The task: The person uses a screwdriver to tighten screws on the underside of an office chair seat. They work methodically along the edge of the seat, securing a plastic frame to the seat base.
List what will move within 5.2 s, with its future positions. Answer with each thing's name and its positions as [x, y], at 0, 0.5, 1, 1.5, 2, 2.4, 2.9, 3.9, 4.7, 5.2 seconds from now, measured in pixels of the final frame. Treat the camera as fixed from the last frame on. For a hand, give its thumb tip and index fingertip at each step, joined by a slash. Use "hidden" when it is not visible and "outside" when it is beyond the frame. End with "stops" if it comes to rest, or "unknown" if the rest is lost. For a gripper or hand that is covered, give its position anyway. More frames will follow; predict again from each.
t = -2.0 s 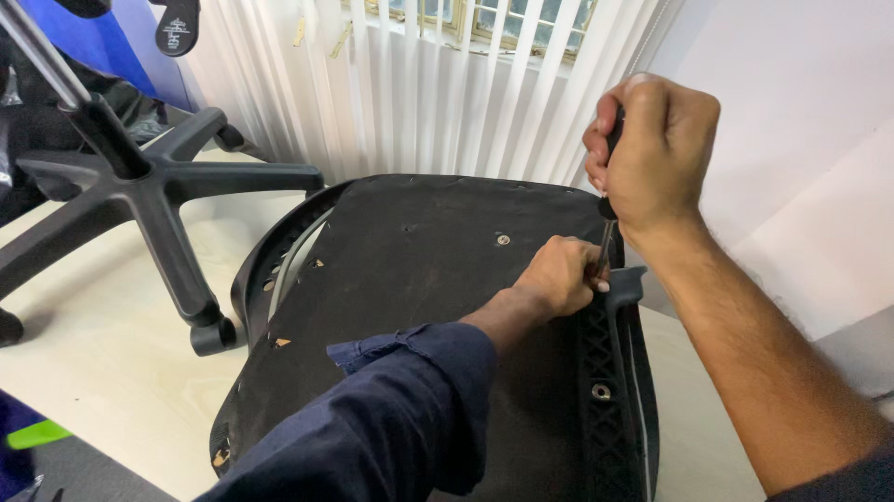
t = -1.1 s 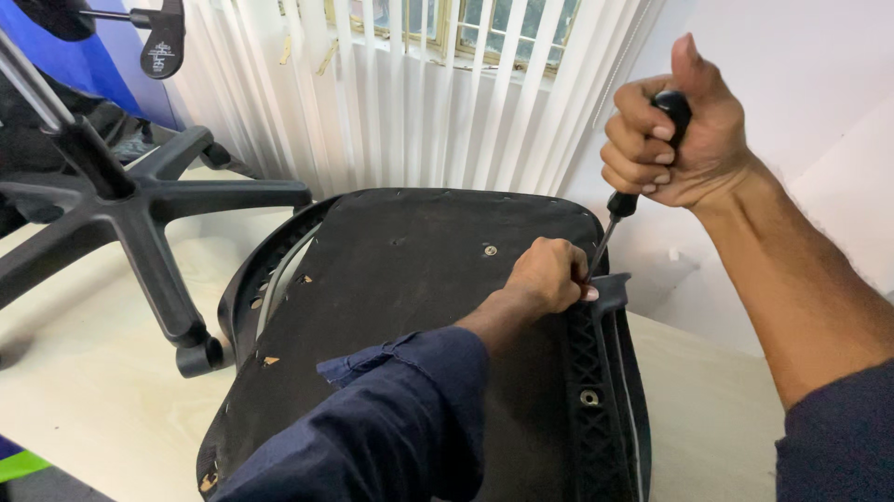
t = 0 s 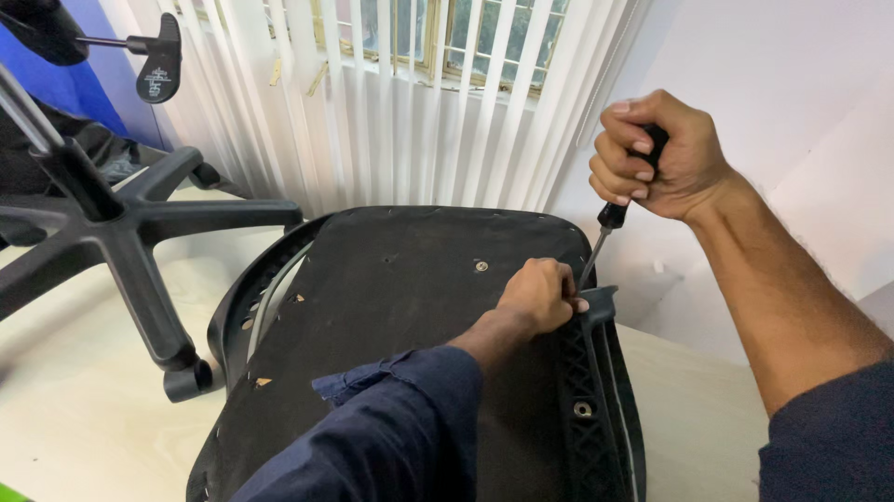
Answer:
black-handled screwdriver: [615, 211] [617, 213] [619, 226] [625, 229] [594, 212] [597, 209] [632, 214] [606, 208] [612, 207] [622, 223]
left hand: [584, 309]/[568, 299] [587, 304]/[574, 294] [586, 300]/[573, 294] [583, 296]/[567, 290] [581, 299]/[570, 298] [583, 295]/[567, 289] [591, 307]/[576, 286] [586, 304]/[568, 285] [581, 300]/[582, 278] [577, 298]/[584, 287]
right hand: [625, 99]/[652, 143] [636, 100]/[631, 121] [646, 134]/[639, 173] [662, 136]/[682, 177] [590, 93]/[587, 135] [574, 133]/[591, 144] [611, 182]/[644, 160] [574, 143]/[601, 122] [585, 135]/[618, 165] [593, 168]/[631, 188]

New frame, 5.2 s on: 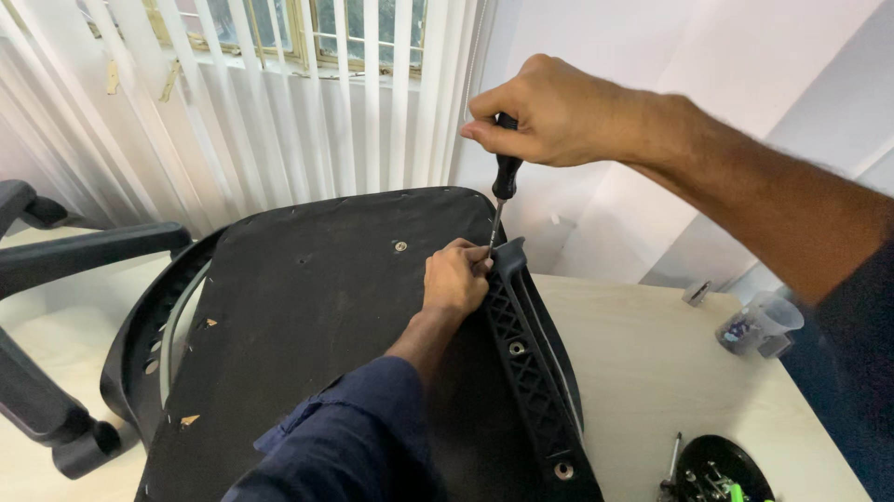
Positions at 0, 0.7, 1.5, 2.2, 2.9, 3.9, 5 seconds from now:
right hand: [468, 134]/[506, 148] [473, 141]/[515, 145] [480, 139]/[507, 136] [480, 132]/[504, 131] [488, 132]/[518, 134] [477, 138]/[501, 136] [469, 139]/[508, 142]

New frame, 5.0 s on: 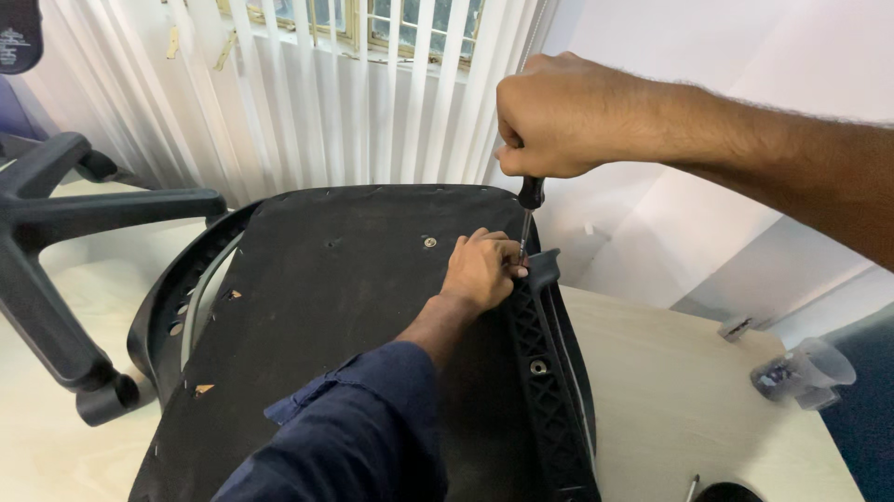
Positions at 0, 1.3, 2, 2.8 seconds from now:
right hand: [515, 151]/[557, 158] [516, 87]/[544, 77] [526, 74]/[536, 130] [507, 87]/[521, 110]

